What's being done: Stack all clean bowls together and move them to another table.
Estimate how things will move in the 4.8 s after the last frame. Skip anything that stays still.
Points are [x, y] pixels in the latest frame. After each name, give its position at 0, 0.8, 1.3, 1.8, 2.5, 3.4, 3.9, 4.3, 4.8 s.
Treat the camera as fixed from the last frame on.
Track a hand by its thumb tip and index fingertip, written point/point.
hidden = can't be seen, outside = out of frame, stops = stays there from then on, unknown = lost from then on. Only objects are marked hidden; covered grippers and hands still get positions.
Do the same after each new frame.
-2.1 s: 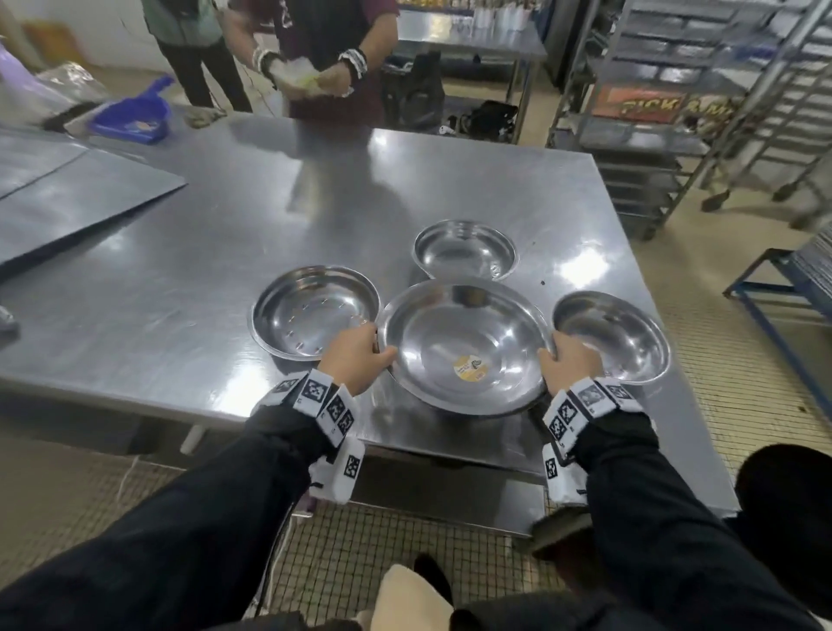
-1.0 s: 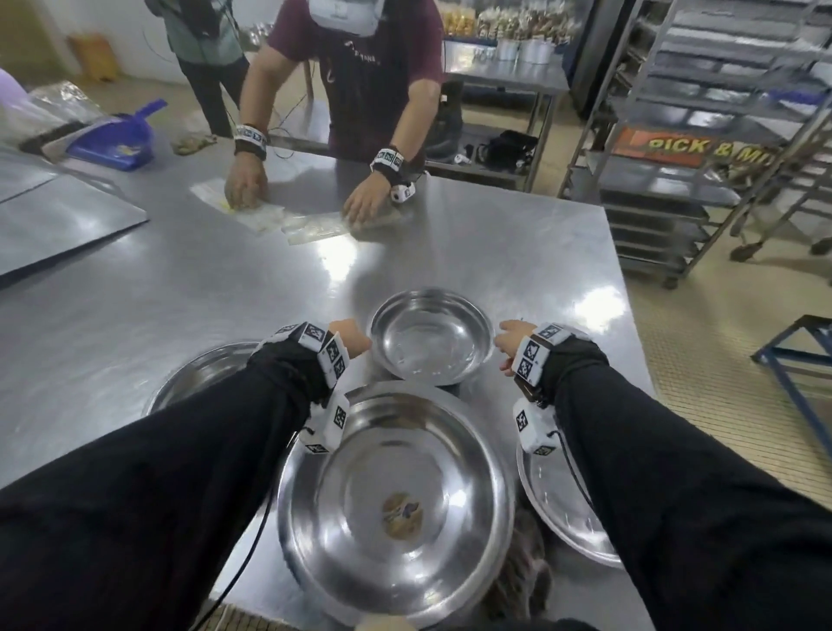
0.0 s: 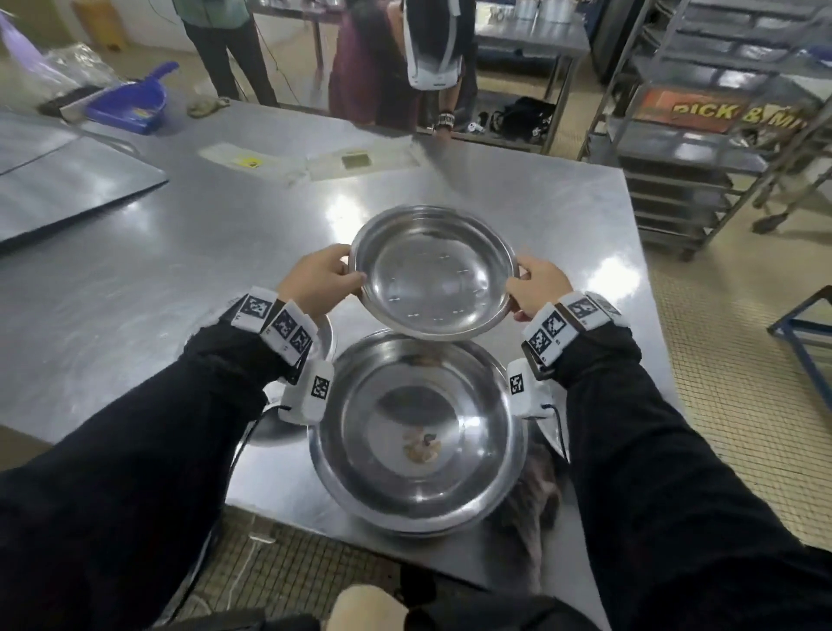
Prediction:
wide shallow steel bowl: [434, 272] [418, 423] [404, 415] stops
medium steel bowl: [289, 362] [289, 362] [289, 362] [259, 354] [285, 281] [401, 418] [413, 422] stops
small steel bowl: [602, 424] [602, 424] [602, 424] [602, 424] [602, 424] [602, 424] [602, 424] [611, 425] [629, 420]
left hand: [363, 279]/[362, 264] [338, 430]/[326, 427] [245, 376]/[234, 350] [215, 396]/[193, 407] [217, 324]/[211, 324] [327, 413]/[317, 398] [520, 454]/[507, 461] [574, 446]/[556, 458] [586, 450]/[587, 461]
right hand: [509, 287]/[501, 283] [503, 432]/[510, 422] [382, 352]/[380, 333] [325, 333]/[337, 328] [368, 278]/[359, 250] [480, 447]/[483, 452] [639, 483]/[643, 481] [668, 459]/[678, 464] [668, 457]/[672, 437]

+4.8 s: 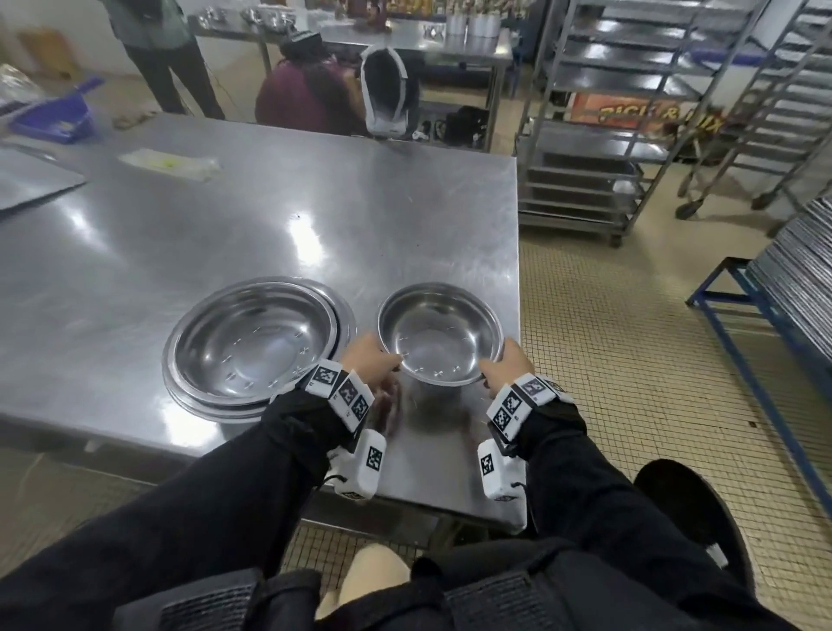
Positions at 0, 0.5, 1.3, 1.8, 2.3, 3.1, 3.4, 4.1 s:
large steel bowl with sticker: [257, 350] [257, 350] [256, 353] [249, 376] [221, 436] outside [242, 606] [350, 512]
wide shallow steel bowl: [255, 345] [255, 345] [259, 345] [250, 367] [224, 424] outside [246, 593] [352, 505]
medium steel bowl: [254, 342] [254, 342] [253, 344] [245, 366] [219, 426] outside [244, 594] [352, 505]
small steel bowl: [439, 333] [306, 275] [257, 342] [250, 365] [223, 422] outside [244, 592] [352, 504]
left hand: [398, 356]/[392, 361] [239, 285]/[232, 279] [199, 368]/[171, 344] [195, 404]/[160, 386] [158, 477]/[107, 465] outside [181, 630]/[152, 619] [326, 522]/[298, 512]
right hand: [478, 363]/[487, 350] [362, 303]/[361, 290] [290, 367]/[347, 340] [296, 393]/[337, 349] [290, 440]/[325, 384] outside/[291, 583] [294, 609]/[337, 557] [373, 517]/[396, 492]

